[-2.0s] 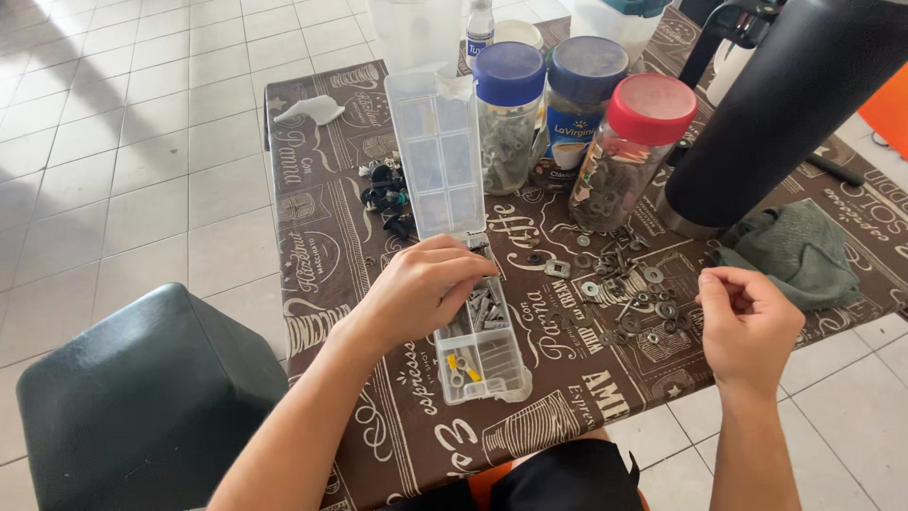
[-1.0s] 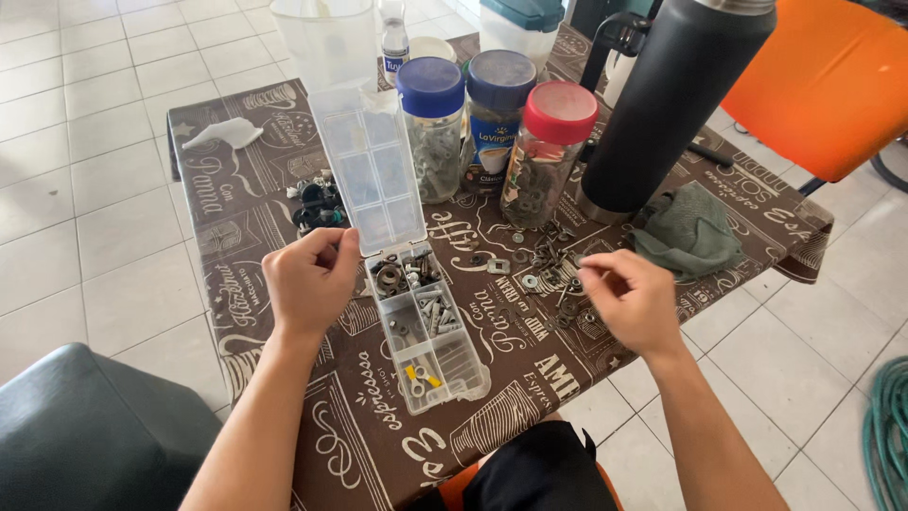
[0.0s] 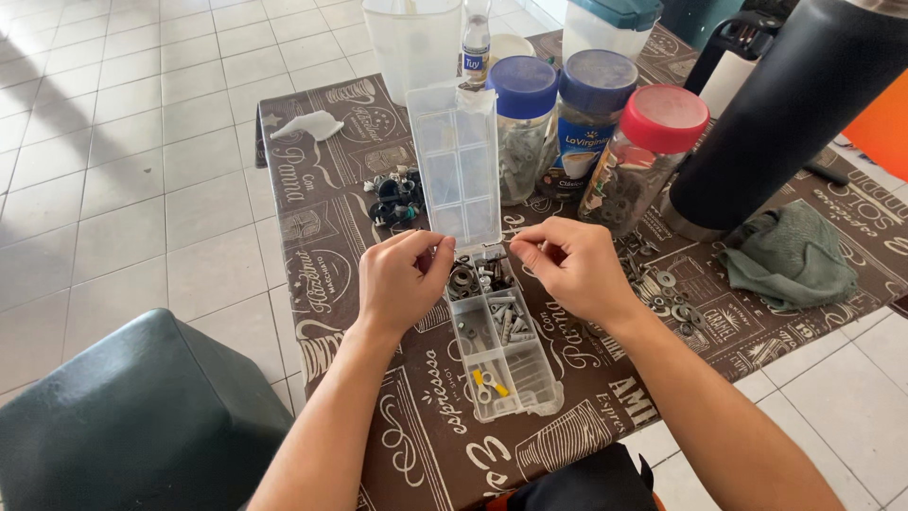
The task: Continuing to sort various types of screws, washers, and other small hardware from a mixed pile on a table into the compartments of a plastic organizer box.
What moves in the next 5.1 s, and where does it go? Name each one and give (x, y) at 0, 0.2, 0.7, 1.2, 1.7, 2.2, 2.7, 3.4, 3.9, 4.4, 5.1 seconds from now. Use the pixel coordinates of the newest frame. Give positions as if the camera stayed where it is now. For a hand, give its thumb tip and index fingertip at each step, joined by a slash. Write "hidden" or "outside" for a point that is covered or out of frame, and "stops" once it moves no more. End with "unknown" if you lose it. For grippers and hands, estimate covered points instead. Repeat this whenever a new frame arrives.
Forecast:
small dark screw: (505, 243) (499, 264) (491, 280) hidden hidden hidden hidden hidden hidden hidden hidden
short metal screw: hidden hidden hidden hidden (626, 265) (642, 269) (523, 266) (493, 264) hidden hidden hidden
small metal bolt: hidden hidden hidden hidden hidden hidden hidden hidden hidden (609, 249) (519, 282)
left hand: (446, 242)/(447, 251) (454, 245)/(454, 256) (460, 247)/(460, 259) (466, 257)/(467, 265) (479, 261)/(480, 270) (470, 256)/(471, 266) stops
right hand: (516, 243)/(514, 246) (507, 262)/(504, 265) (518, 279)/(499, 281) (514, 270)/(507, 268) (639, 264)/(631, 263) (649, 273)/(648, 269) (527, 268)/(526, 267) (514, 277)/(500, 267) (569, 270)/(556, 253) (631, 254)/(622, 262) (541, 284)/(529, 285)

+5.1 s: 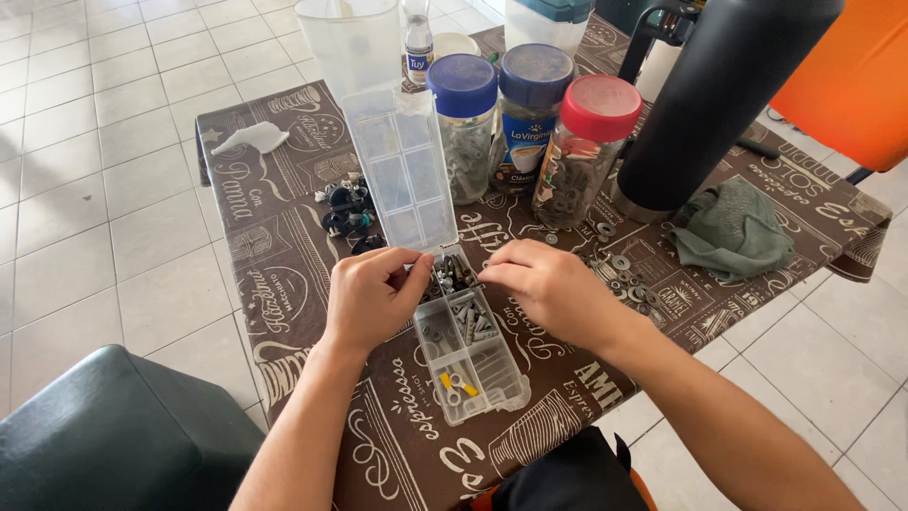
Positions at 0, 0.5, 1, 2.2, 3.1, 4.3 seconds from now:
small metal bolt: (477, 278) (454, 271) (447, 259) hidden hidden hidden
left hand: (424, 258)/(426, 268) (423, 258)/(425, 268) (423, 258)/(425, 268) (449, 286)/(452, 277) (437, 274)/(439, 275) (442, 262)/(442, 255)
right hand: (498, 278)/(487, 280) (472, 270)/(464, 277) (460, 264)/(451, 263) (618, 256)/(605, 248) (539, 299)/(536, 292) (588, 261)/(589, 246)

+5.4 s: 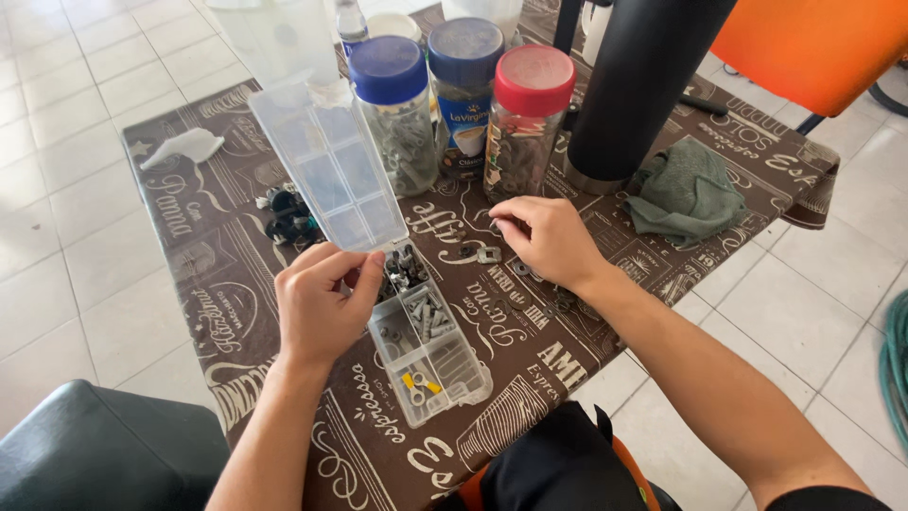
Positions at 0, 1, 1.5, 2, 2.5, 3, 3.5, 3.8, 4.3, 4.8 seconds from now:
left hand: (379, 254)/(376, 269) (373, 252)/(375, 266) (376, 255)/(371, 252) (358, 278)/(352, 279) (342, 259)/(340, 275) (350, 256)/(346, 274) (346, 253)/(346, 272) (349, 255)/(345, 272) (351, 255)/(349, 270) (358, 256)/(356, 271)
right hand: (500, 221)/(490, 217) (511, 240)/(501, 228) (459, 246)/(452, 236) (417, 223)/(411, 217) (442, 220)/(437, 216) (466, 228)/(471, 222) (518, 227)/(517, 227) (543, 254)/(539, 245) (557, 246)/(553, 244) (562, 252)/(556, 247)

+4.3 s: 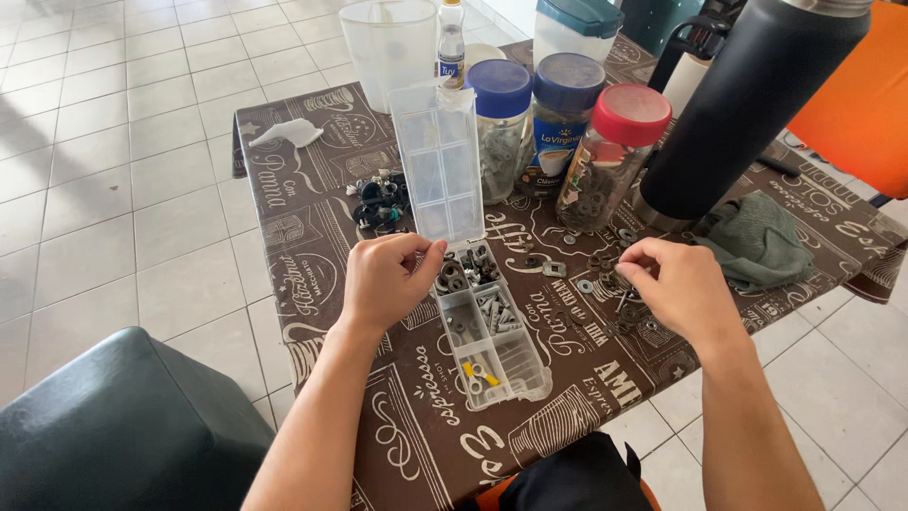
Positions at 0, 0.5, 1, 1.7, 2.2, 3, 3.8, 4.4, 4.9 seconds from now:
long thin screw: (623, 301) (623, 301) hidden hidden hidden (605, 306) (478, 254) hidden hidden
left hand: (438, 245)/(432, 259) (444, 246)/(439, 260) (450, 250)/(445, 264) (448, 251)/(441, 263) (452, 255)/(446, 267) (456, 256)/(448, 267) (454, 248)/(446, 263) (455, 252)/(447, 265) (459, 255)/(450, 270)
right hand: (627, 271)/(622, 268) (630, 278)/(623, 273) (603, 281)/(601, 276) (496, 252)/(493, 248) (606, 283)/(604, 284) (603, 302)/(609, 305) (485, 251)/(484, 248) (548, 253)/(548, 253) (648, 315)/(640, 304)

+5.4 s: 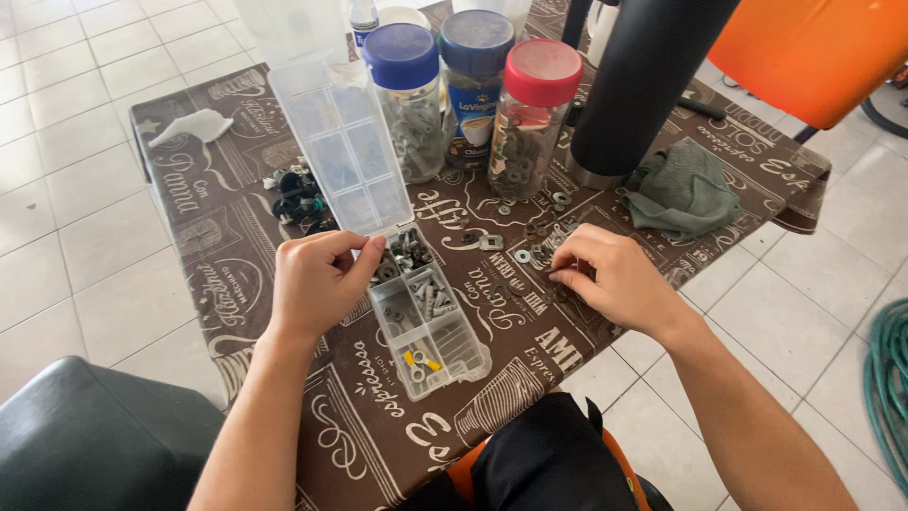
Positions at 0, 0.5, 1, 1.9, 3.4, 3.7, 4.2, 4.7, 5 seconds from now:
dark round washer: (553, 271) (410, 254) (369, 255) hidden hidden hidden hidden hidden hidden
small metal washer: hidden hidden hidden (507, 286) (374, 244) hidden hidden hidden hidden
dark metal washer: hidden hidden hidden hidden hidden hidden (495, 295) (501, 298) (486, 275)
left hand: (378, 243)/(371, 256) (354, 231)/(352, 244) (356, 229)/(357, 241) (357, 231)/(356, 257) (358, 232)/(357, 244) (359, 233)/(358, 244) (356, 233)/(355, 253) (356, 233)/(355, 259) (352, 232)/(352, 259)
right hand: (552, 272)/(552, 269) (422, 262)/(410, 251) (381, 254)/(374, 257) (509, 295)/(507, 279) (386, 242)/(377, 245) (423, 243)/(414, 248) (502, 305)/(495, 290) (505, 308)/(507, 298) (489, 281)/(499, 277)

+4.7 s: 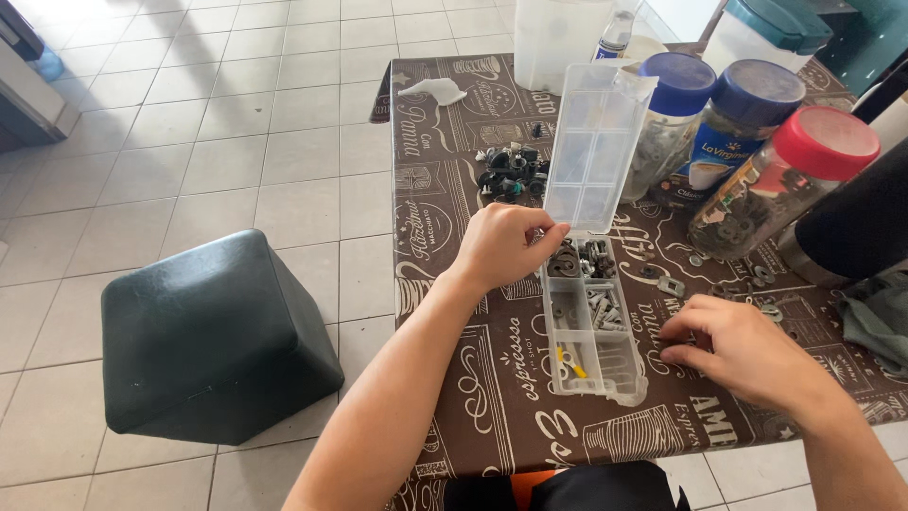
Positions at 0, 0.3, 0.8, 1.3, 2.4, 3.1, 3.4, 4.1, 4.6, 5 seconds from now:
dark metal washer: (661, 345) (669, 316) (607, 255) (571, 237) hidden hidden hidden hidden hidden hidden
left hand: (564, 226)/(547, 248) (562, 224)/(545, 248) (562, 222)/(543, 242) (550, 218)/(540, 228) (557, 217)/(540, 242) (578, 235)/(559, 255) stops
right hand: (664, 356)/(667, 347) (671, 323)/(684, 324) (617, 261)/(615, 256) (587, 239)/(577, 230) (716, 322)/(711, 316) (777, 383)/(775, 373) (749, 370)/(760, 361) (787, 354)/(784, 355) (787, 367)/(780, 352) (779, 369)/(765, 352)

